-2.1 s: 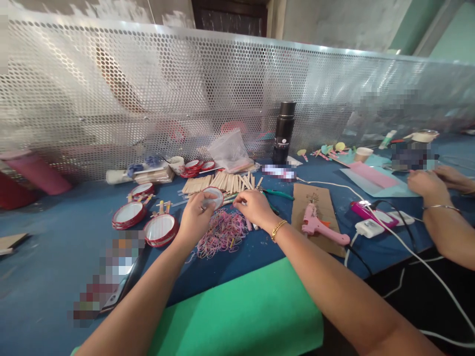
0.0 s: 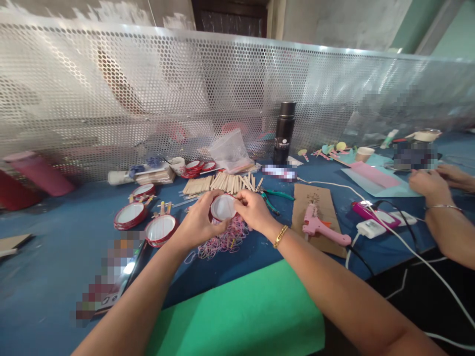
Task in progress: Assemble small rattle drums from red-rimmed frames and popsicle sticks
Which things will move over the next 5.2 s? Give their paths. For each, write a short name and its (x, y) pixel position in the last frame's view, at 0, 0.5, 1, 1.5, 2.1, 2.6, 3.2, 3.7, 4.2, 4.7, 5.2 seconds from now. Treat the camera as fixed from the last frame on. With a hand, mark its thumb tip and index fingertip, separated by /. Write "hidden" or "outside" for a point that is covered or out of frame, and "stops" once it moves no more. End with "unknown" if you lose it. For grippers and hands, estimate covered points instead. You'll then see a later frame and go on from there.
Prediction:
small red-rimmed drum frame with white face: (223, 208) (223, 207) (211, 200) (211, 200) (218, 200) (215, 200) (207, 200) (219, 203) (223, 206) (228, 211) (230, 208)
thin rubber band: hidden hidden hidden hidden (229, 202) (225, 203) (211, 213) hidden hidden hidden hidden
left hand: (227, 220)/(226, 195) (228, 220)/(227, 196) (214, 202)/(207, 194) (207, 203)/(209, 201) (226, 206)/(224, 203) (220, 203)/(219, 207) (210, 203)/(211, 207) (219, 203)/(211, 193) (223, 201)/(220, 197) (228, 207)/(226, 204) (229, 206)/(225, 203)
right hand: (235, 203)/(235, 207) (235, 203)/(235, 207) (238, 195)/(237, 201) (231, 214)/(231, 214) (231, 204)/(231, 206) (230, 203)/(230, 204) (219, 217)/(214, 217) (224, 223)/(222, 182) (227, 229)/(223, 190) (222, 239)/(221, 194) (220, 239)/(220, 196)

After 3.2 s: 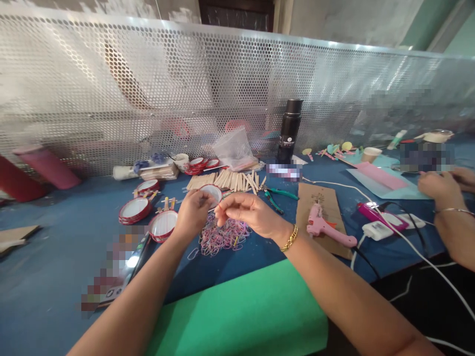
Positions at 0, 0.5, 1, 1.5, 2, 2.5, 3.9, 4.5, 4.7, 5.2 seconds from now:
small red-rimmed drum frame with white face: (210, 197) (222, 200) (227, 203) (232, 208) (234, 205) (231, 205) (220, 197) (214, 198) stops
left hand: (213, 200)/(214, 204) (222, 200)/(215, 190) (227, 198)/(224, 194) (232, 204)/(229, 201) (233, 203)/(229, 200) (231, 200)/(227, 198) (220, 196)/(213, 201) (214, 197)/(203, 192) stops
right hand: (223, 214)/(218, 214) (228, 220)/(226, 178) (230, 227)/(227, 187) (226, 237)/(225, 191) (223, 236)/(224, 193) (223, 227)/(226, 193) (238, 204)/(238, 207) (237, 209)/(238, 210) (239, 206)/(239, 209) (242, 206)/(242, 206)

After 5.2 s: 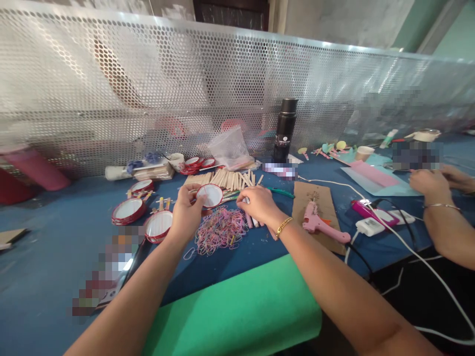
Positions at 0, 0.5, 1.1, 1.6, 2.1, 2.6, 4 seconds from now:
small red-rimmed drum frame with white face: (209, 197) (210, 196) (216, 196) (222, 199) (211, 198) (221, 197) (232, 203)
thin rubber band: hidden hidden (237, 206) (232, 205) (217, 210) (230, 197) hidden
left hand: (210, 195)/(201, 188) (210, 197)/(204, 186) (221, 199)/(222, 196) (233, 206)/(229, 203) (216, 202)/(216, 208) (223, 199)/(221, 197) (230, 204)/(225, 205)
right hand: (239, 205)/(238, 205) (252, 219)/(251, 223) (239, 206)/(240, 209) (235, 206)/(237, 208) (226, 218)/(228, 222) (226, 209)/(226, 172) (218, 233)/(218, 195)

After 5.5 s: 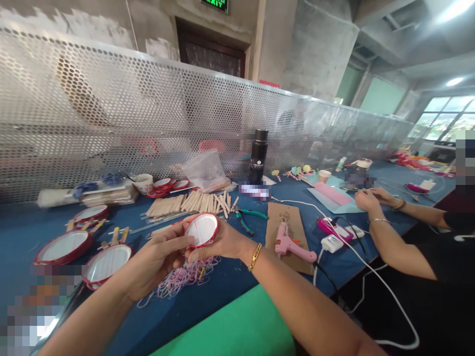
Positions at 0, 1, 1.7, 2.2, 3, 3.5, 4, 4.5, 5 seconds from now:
small red-rimmed drum frame with white face: (201, 230) (201, 231) (200, 231) (201, 233) (201, 235) (200, 236) (197, 232) (196, 234) (192, 237)
left hand: (200, 237)/(203, 225) (202, 242)/(204, 221) (200, 243)/(204, 220) (198, 232)/(202, 229) (197, 235)/(194, 239) (195, 234)/(196, 237) (192, 231)/(189, 238) (188, 231)/(186, 241) (185, 226)/(190, 223)
right hand: (189, 269)/(184, 227) (188, 271)/(184, 231) (188, 270)/(183, 230) (187, 271)/(184, 230) (187, 276)/(182, 232) (187, 273)/(182, 231) (196, 236)/(202, 224) (206, 220)/(199, 225) (203, 224)/(195, 222)

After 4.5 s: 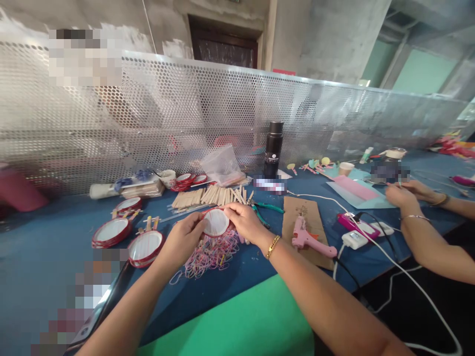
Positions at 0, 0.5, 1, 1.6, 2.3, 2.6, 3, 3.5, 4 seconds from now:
small red-rimmed drum frame with white face: (215, 222) (212, 225) (208, 232) (207, 233) (223, 217) (222, 219) (223, 217) (218, 221) (215, 223)
left hand: (208, 220)/(206, 228) (205, 215)/(209, 213) (199, 214)/(202, 220) (198, 217)/(200, 222) (223, 231)/(220, 206) (223, 232)/(218, 207) (220, 225)/(223, 216) (213, 216)/(215, 219) (210, 215)/(207, 223)
right hand: (224, 210)/(218, 215) (221, 213)/(214, 212) (216, 218)/(210, 218) (217, 217)/(212, 219) (232, 204)/(227, 206) (232, 205)/(226, 206) (233, 210)/(230, 211) (224, 207)/(227, 216) (221, 210)/(224, 217)

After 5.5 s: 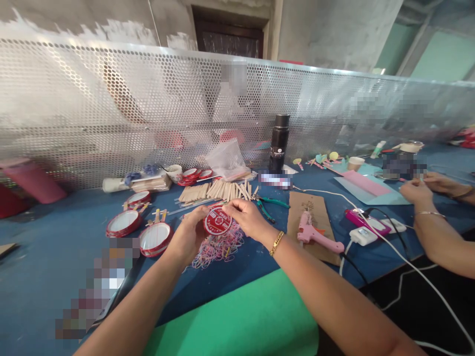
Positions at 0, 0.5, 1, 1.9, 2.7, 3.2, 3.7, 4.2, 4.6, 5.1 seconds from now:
small red-rimmed drum frame with white face: (217, 221) (216, 208) (218, 207) (213, 217) (217, 217) (216, 217) (218, 219) (224, 211) (223, 212) (199, 208)
left hand: (212, 211)/(210, 217) (210, 206)/(217, 204) (221, 216)/(214, 199) (208, 204)/(214, 210) (213, 207)/(212, 210) (226, 216)/(218, 209) (221, 212)/(218, 212) (225, 217)/(219, 204) (230, 220)/(221, 201) (207, 214)/(196, 199)
right hand: (222, 207)/(226, 216) (224, 207)/(223, 205) (229, 205)/(225, 195) (223, 210)/(220, 205) (225, 210)/(220, 205) (225, 210)/(220, 205) (215, 236)/(214, 206) (221, 222)/(223, 199) (227, 222)/(221, 196) (229, 216)/(226, 196)

